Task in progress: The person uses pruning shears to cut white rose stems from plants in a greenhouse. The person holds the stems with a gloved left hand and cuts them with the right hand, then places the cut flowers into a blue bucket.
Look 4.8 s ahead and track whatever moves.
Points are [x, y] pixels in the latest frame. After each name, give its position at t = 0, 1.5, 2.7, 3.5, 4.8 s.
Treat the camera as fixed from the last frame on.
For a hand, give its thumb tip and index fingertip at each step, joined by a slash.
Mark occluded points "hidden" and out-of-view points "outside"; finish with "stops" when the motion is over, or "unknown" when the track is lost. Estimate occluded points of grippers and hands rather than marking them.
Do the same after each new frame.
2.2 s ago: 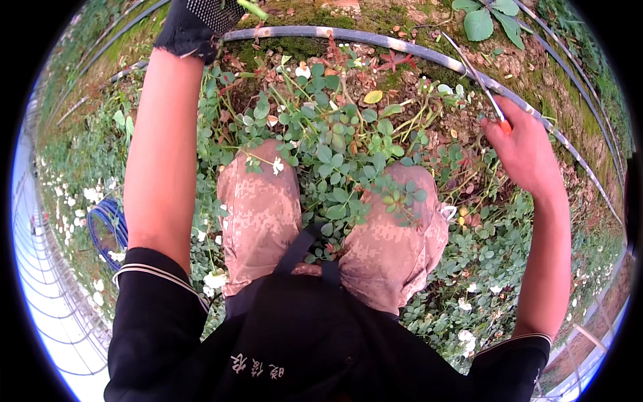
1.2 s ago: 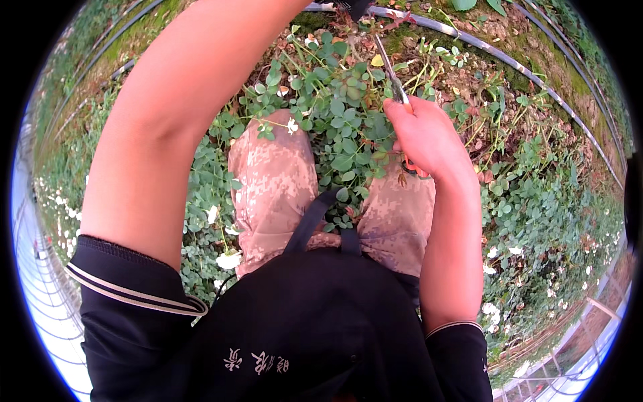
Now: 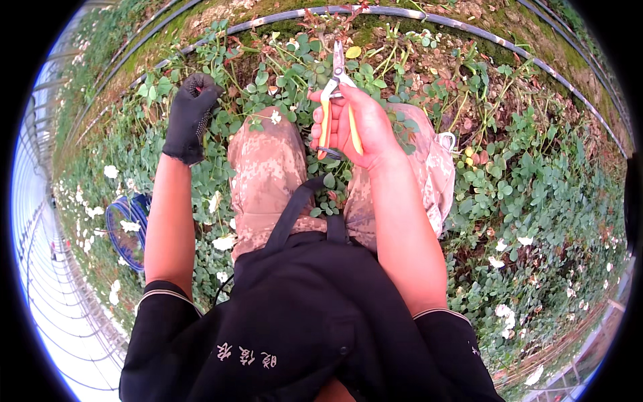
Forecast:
orange-handled pruning shears: [339, 85] [353, 132] [236, 76] [260, 18] [251, 14]
left hand: [220, 85]/[220, 83] [74, 214]/[71, 206] [216, 45]/[220, 40] [217, 37]/[218, 40] [210, 58]/[211, 56]
right hand: [344, 81]/[311, 94] [350, 137]/[336, 140] [237, 74]/[229, 94] [274, 6]/[262, 3] outside

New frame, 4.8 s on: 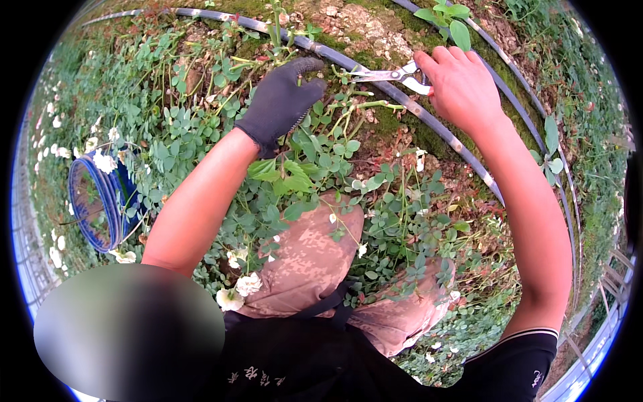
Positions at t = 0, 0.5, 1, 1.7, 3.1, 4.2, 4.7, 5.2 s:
orange-handled pruning shears: [404, 75] [450, 77] [350, 175] [309, 166] [280, 115] [323, 19] [318, 30] [324, 23]
bunch of short green rose cuttings: hidden [300, 75] [299, 131] hidden hidden [255, 23] [269, 21] outside
left hand: [323, 86]/[317, 73] [324, 75]/[323, 76] [314, 135]/[310, 131] [296, 152]/[298, 139] [277, 68]/[283, 46] [258, 32]/[264, 12] [272, 27]/[264, 17] [282, 4]/[275, 0]
right hand: [438, 84]/[424, 58] [464, 95]/[466, 88] [369, 184]/[316, 173] [315, 173]/[282, 183] [283, 118]/[255, 127] [352, 11]/[333, 2] [357, 17]/[343, 11] [357, 22]/[349, 12]

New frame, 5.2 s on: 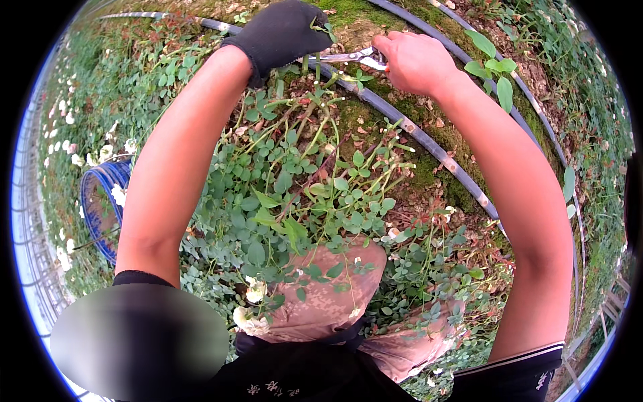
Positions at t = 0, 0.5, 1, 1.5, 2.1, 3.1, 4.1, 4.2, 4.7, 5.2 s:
orange-handled pruning shears: [365, 57] [388, 78] [399, 129] [346, 226] [424, 336] [361, 145] [304, 162] [307, 159] stops
bunch of short green rose cuttings: [321, 28] [349, 71] [220, 100] hidden hidden hidden hidden hidden hidden hidden
left hand: [327, 36]/[317, 28] [342, 80]/[347, 65] [221, 68]/[229, 62] [48, 170]/[47, 153] [264, 222]/[248, 157] [308, 218]/[311, 193] [279, 138]/[276, 110] [273, 131]/[272, 107] [288, 113]/[288, 95] [278, 119]/[274, 120]
right hand: [400, 61]/[392, 48] [416, 86]/[408, 64] [380, 149]/[384, 153] [336, 235]/[336, 246] [401, 345]/[405, 331] [343, 159]/[380, 171] [300, 162]/[294, 181] [302, 162]/[297, 179] [296, 168]/[299, 179] [295, 171]/[299, 176]

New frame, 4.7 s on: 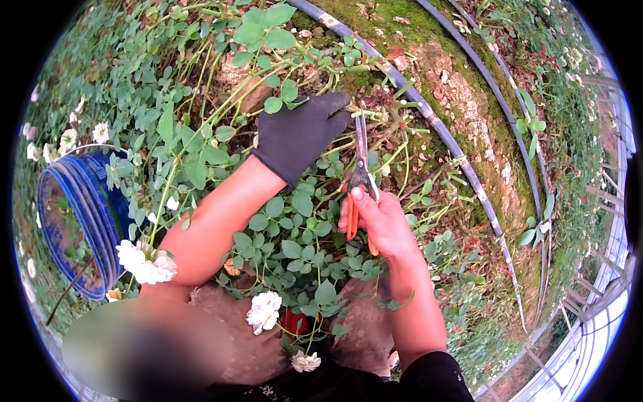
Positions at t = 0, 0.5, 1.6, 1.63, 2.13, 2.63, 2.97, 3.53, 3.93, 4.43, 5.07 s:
orange-handled pruning shears: [362, 178] [362, 178] [424, 80] [427, 81] [384, 92] [402, 68] [331, 164] [307, 134] [315, 125] [346, 132] [426, 82]
left hand: [344, 122]/[340, 99] [333, 127]/[328, 128] [281, 110]/[268, 117] [282, 107]/[268, 115] [294, 115]/[282, 118] [295, 117]/[282, 121] [280, 115]/[270, 116] stops
right hand: [354, 189]/[343, 198] [349, 191]/[341, 194] [476, 108]/[459, 56] [479, 109]/[459, 57] [393, 121]/[424, 97] [399, 92]/[426, 105] [337, 170]/[299, 185] [318, 143]/[259, 146] [325, 127]/[273, 145] [351, 143]/[296, 151] [440, 97]/[440, 76]

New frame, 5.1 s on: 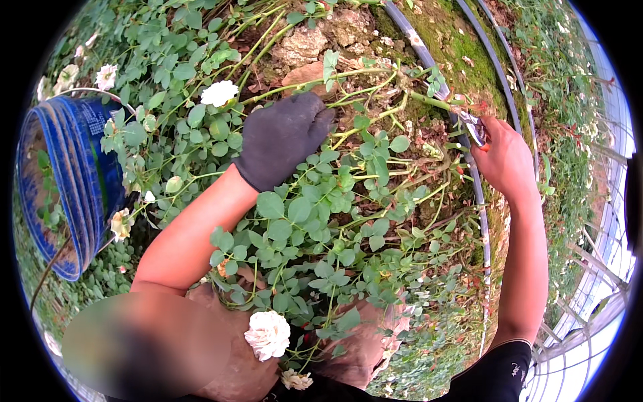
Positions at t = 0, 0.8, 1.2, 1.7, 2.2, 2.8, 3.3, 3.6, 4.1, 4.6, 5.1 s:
orange-handled pruning shears: [472, 126] [465, 121] [475, 99] [455, 84] [497, 103] [485, 127] [475, 124] [473, 123] [489, 128] [491, 90] [465, 66]
left hand: [327, 116]/[314, 114] [328, 117]/[314, 118] [318, 123]/[312, 119] [325, 125]/[315, 120] [327, 125]/[316, 120] [317, 123]/[311, 116] [314, 122]/[307, 115] [314, 122]/[307, 116] [321, 124]/[314, 117] [298, 116]/[297, 108] [316, 34]/[310, 3]
right hand: [481, 145]/[485, 124] [479, 126]/[479, 116] [496, 119]/[488, 93] [475, 95]/[467, 74] [506, 118]/[505, 101] [496, 141]/[499, 113] [489, 137]/[490, 112] [483, 135]/[484, 111] [488, 134]/[492, 122] [505, 109]/[507, 82] [496, 96]/[490, 59]

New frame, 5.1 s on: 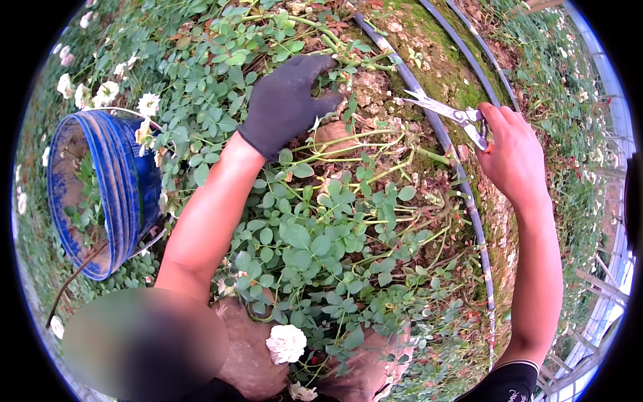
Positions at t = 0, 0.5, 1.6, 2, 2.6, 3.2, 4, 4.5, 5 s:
orange-handled pruning shears: [464, 119] [462, 105] [430, 62] [400, 54] [484, 69] [456, 89] [411, 48] [438, 49] [423, 54]
bunch of leafy rose cuttings: hidden [342, 87] [286, 88] [305, 63] [272, 41] [256, 68] [386, 47] [270, 24] [203, 23]
left hand: [337, 95]/[331, 65] [339, 89]/[336, 81] [307, 86]/[299, 81] [324, 67]/[319, 52] [252, 23]/[270, 16] [291, 72]/[299, 70] [365, 52]/[357, 47] [289, 35]/[289, 31] [221, 16]/[229, 5]
right hand: [492, 144]/[487, 109] [481, 128]/[481, 101] [467, 76]/[451, 42] [439, 58]/[422, 33] [499, 86]/[496, 66] [475, 106]/[474, 74] [396, 70]/[389, 62] [442, 68]/[443, 64] [443, 66]/[443, 60]

